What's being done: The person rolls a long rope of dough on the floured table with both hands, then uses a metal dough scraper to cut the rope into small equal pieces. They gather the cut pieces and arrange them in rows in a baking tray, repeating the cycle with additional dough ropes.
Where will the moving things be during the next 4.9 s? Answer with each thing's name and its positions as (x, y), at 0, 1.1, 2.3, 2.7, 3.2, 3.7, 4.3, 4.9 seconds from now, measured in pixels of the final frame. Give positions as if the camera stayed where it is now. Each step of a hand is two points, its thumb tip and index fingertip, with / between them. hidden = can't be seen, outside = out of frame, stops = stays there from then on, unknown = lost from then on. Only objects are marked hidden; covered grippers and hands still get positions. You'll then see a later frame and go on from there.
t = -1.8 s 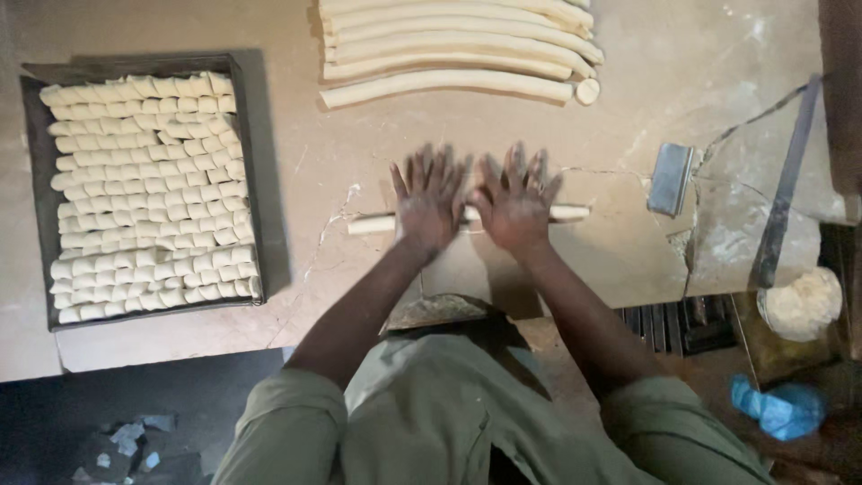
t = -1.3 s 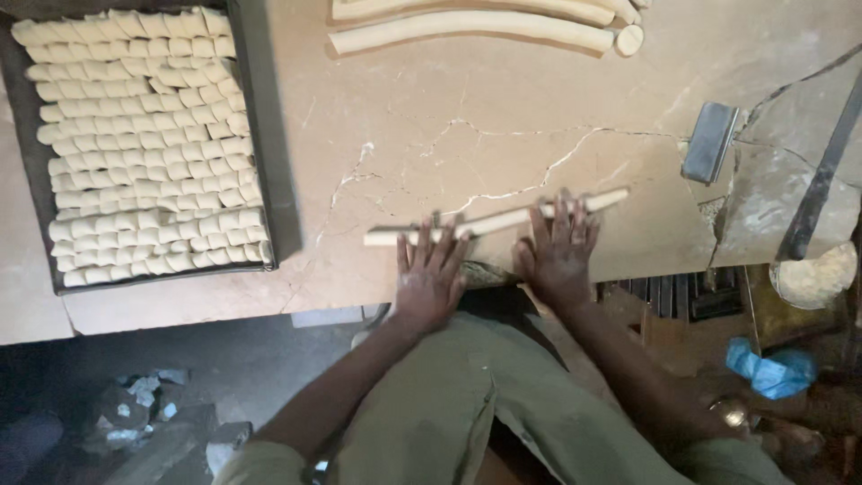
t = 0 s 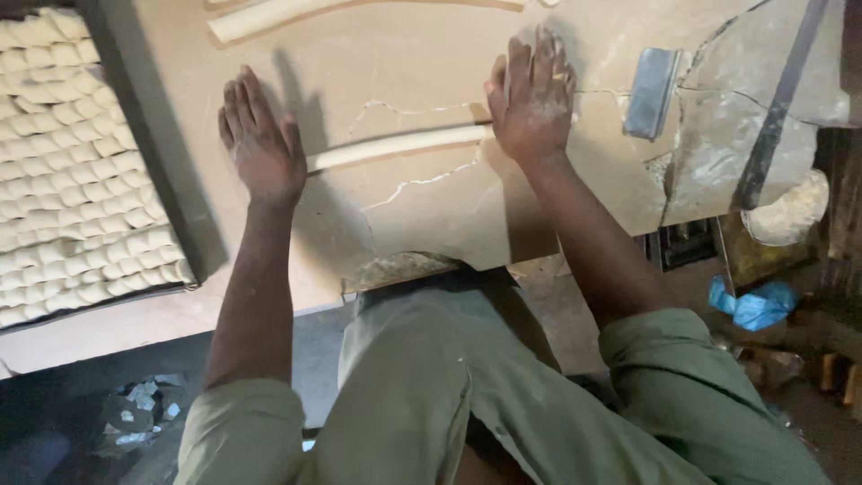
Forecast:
long dough rope: (401, 143) (400, 205) (375, 209) (375, 205) (406, 197) (407, 198) (415, 195) (425, 192)
metal dough scraper: (651, 93) (446, 209) (357, 196) (407, 187) (452, 179) (497, 174) (526, 172) (608, 152)
left hand: (295, 100)/(244, 54) (285, 227)/(280, 204) (348, 223)/(340, 190) (373, 212)/(367, 185) (416, 207)/(410, 176) (455, 197)/(450, 165) (501, 189)/(496, 153) (541, 187)/(541, 147)
right hand: (484, 78)/(517, 27) (436, 217)/(449, 178) (377, 220)/(383, 164) (409, 204)/(415, 166) (450, 199)/(463, 160) (491, 193)/(505, 153) (529, 191)/(544, 153) (594, 164)/(618, 144)

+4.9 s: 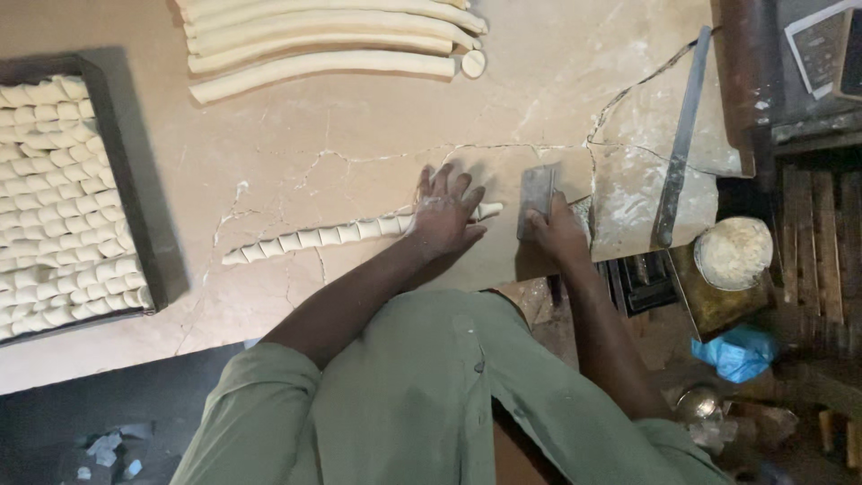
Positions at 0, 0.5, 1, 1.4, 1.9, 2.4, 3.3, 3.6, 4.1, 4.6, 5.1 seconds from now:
long dough rope: (366, 229) (355, 224) (345, 226) (345, 226) (312, 235) (58, 244) (42, 259) stops
small round dough piece: (473, 63) (473, 63) (473, 63) (473, 63) (473, 63) (473, 63) (473, 63) (473, 63) (467, 69) (201, 221) hidden
small round dough piece: hidden (512, 155) (535, 101) (527, 92) (489, 124) stops
short strip of cut dough: hidden hidden hidden hidden (440, 218) (440, 218) (445, 217) (381, 225) (285, 238) (89, 251) hidden
left hand: (481, 229)/(479, 195) (488, 200)/(482, 170) (433, 185)/(434, 155) (301, 184)/(292, 165) (310, 248)/(301, 216) (66, 261)/(49, 231) (320, 231)/(303, 172) (465, 235)/(470, 197) (285, 250)/(277, 229) (134, 278)/(107, 240) (145, 215)/(98, 167)
right hand: (528, 210)/(549, 193) (516, 146)/(521, 126) (527, 113)/(527, 79) (497, 107)/(526, 57) (341, 248)/(337, 216) (119, 245)/(99, 217) (378, 244)/(383, 215) (451, 221)/(458, 193) (437, 64)/(445, 1) (175, 226)/(159, 214) (236, 87)/(237, 25)

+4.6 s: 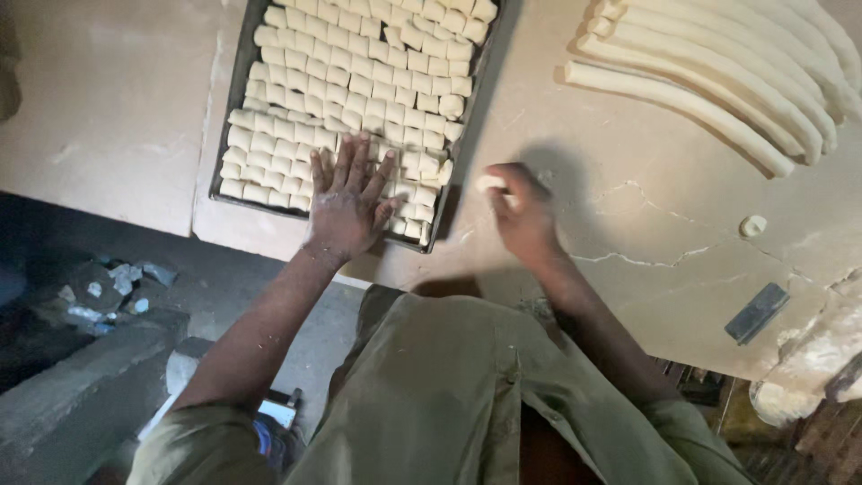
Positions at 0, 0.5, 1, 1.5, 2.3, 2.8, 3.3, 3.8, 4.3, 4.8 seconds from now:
long dough rope: (687, 104) (687, 105) (638, 177) (594, 269) (595, 282) (613, 261) (613, 215) (583, 278) (635, 220) (580, 282)
left hand: (397, 202)/(391, 153) (486, 168)/(482, 103) (640, 124)/(646, 63) (593, 311)/(608, 272) (553, 305)/(568, 268) (548, 249)/(574, 219) (570, 137)/(565, 88) (525, 299)/(517, 262) (660, 166)/(657, 113) (570, 323)/(576, 282)
right hand: (489, 185)/(488, 169) (638, 93)/(706, 47) (768, 236)/(819, 212) (633, 308)/(650, 276) (581, 298)/(609, 267) (662, 277)/(699, 252) (763, 206)/(811, 182) (675, 346)/(707, 323) (781, 216)/(850, 189) (708, 335)/(748, 316)

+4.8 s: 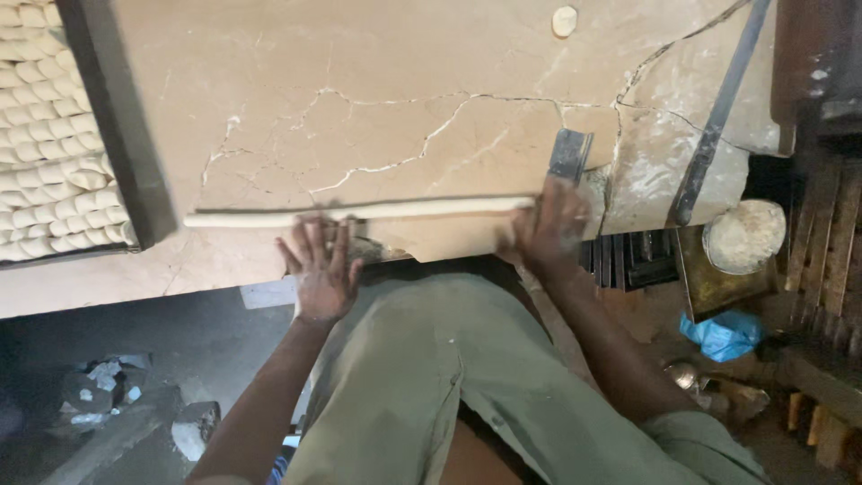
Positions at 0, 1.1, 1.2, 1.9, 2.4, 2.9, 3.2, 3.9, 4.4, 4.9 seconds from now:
long dough rope: (384, 210) (321, 193) (318, 192) (331, 192) (344, 191) (344, 190) (345, 190) (346, 188) (350, 185) (359, 186)
metal dough scraper: (567, 159) (218, 192) (250, 184) (299, 182) (345, 181) (383, 178) (421, 176) (469, 179) (503, 181) (551, 185)
left hand: (365, 255)/(345, 212) (220, 207)/(215, 185) (227, 210)/(220, 183) (277, 206)/(274, 176) (317, 207)/(312, 174) (356, 201)/(352, 172) (381, 198)/(378, 166) (434, 198)/(432, 171) (470, 197)/(468, 172) (506, 202)/(510, 158)
right hand: (513, 207)/(548, 169) (237, 220)/(229, 170) (253, 218)/(251, 174) (304, 209)/(311, 168) (348, 209)/(356, 172) (383, 203)/(389, 167) (415, 201)/(427, 165) (462, 198)/(475, 171) (498, 203)/(514, 173) (546, 208)/(570, 174)

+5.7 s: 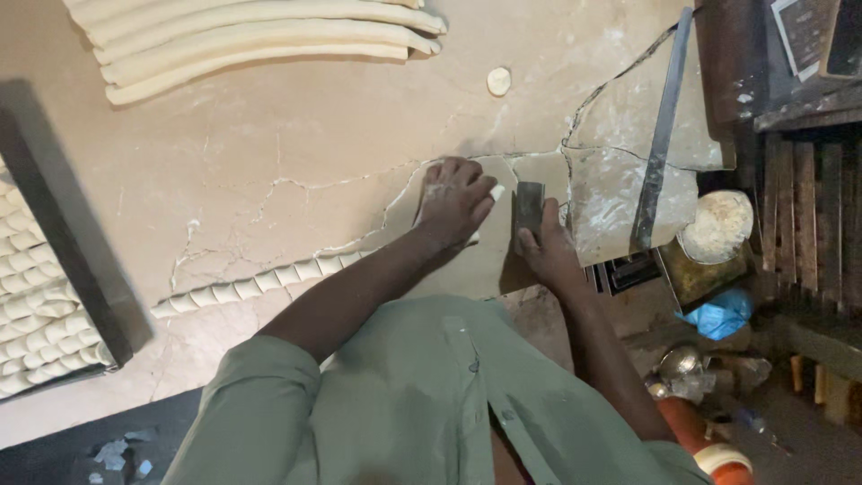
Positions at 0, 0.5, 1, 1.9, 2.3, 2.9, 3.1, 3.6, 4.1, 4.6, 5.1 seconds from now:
long dough rope: (319, 268) (319, 268) (319, 268) (319, 268) (319, 268) (263, 282) (241, 267) outside outside outside outside
metal dough scraper: (528, 213) (493, 204) (479, 197) (521, 192) stops
small round dough piece: (498, 81) (498, 81) (498, 81) (499, 83) (494, 81) (319, 192) stops
short strip of cut dough: hidden hidden hidden hidden hidden (423, 243) (423, 243) (423, 243) (423, 243) (427, 243) (355, 241)
tiny dough scrap: (496, 193) (471, 193) (476, 189) (486, 183) stops
left hand: (488, 207)/(490, 187) (474, 210)/(469, 177) (472, 200)/(469, 181) (399, 152)/(395, 124) (225, 199)/(217, 178) (260, 294)/(237, 263) (245, 272)/(237, 243) outside (49, 304)/(13, 263) (332, 260)/(321, 210) (343, 264)/(331, 232)
right hand: (521, 232)/(541, 206) (498, 230)/(507, 208) (473, 214)/(488, 187) (499, 81)/(499, 65) (483, 110)/(494, 64) (301, 300)/(287, 264) (281, 269)/(275, 242) (20, 309)/outside (209, 303)/(202, 260) (334, 261)/(336, 237) (339, 263)/(327, 243)

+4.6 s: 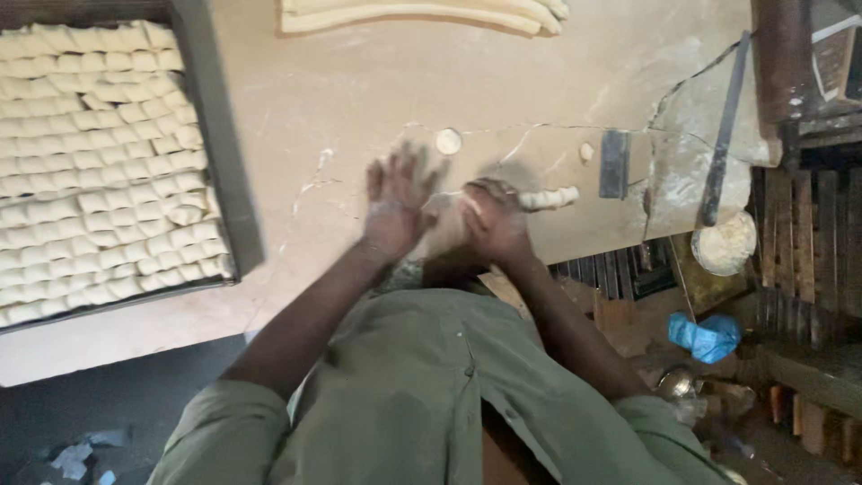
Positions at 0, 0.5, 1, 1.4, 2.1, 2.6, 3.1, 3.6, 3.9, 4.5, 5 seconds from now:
long dough rope: (418, 8) (418, 8) (418, 8) (418, 8) (418, 8) (438, 52) (451, 152) (449, 169) (448, 179) (451, 163) (456, 223)
small round dough piece: (448, 141) (448, 141) (448, 141) (363, 144) (166, 151) hidden hidden hidden hidden hidden hidden
short strip of cut dough: (531, 201) (449, 202) (65, 169) (59, 180) hidden hidden hidden hidden hidden hidden hidden
left hand: (440, 210)/(440, 160) (446, 217)/(441, 183) (79, 183)/(52, 153) (94, 197)/(68, 167) (147, 207)/(118, 173) (396, 62)/outside (407, 207)/(375, 172) (433, 148)/(423, 108) (439, 182)/(433, 136) (380, 122)/(377, 72) (377, 245)/(362, 209)
right hand: (459, 201)/(461, 181) (452, 210)/(446, 188) (67, 179)/(21, 151) (409, 92)/(425, 61) (189, 174)/(186, 155) (413, 123)/(429, 72) (575, 137)/(599, 99) (451, 133)/(460, 81) (452, 161)/(451, 124) (401, 112)/(423, 72) (459, 229)/(463, 193)

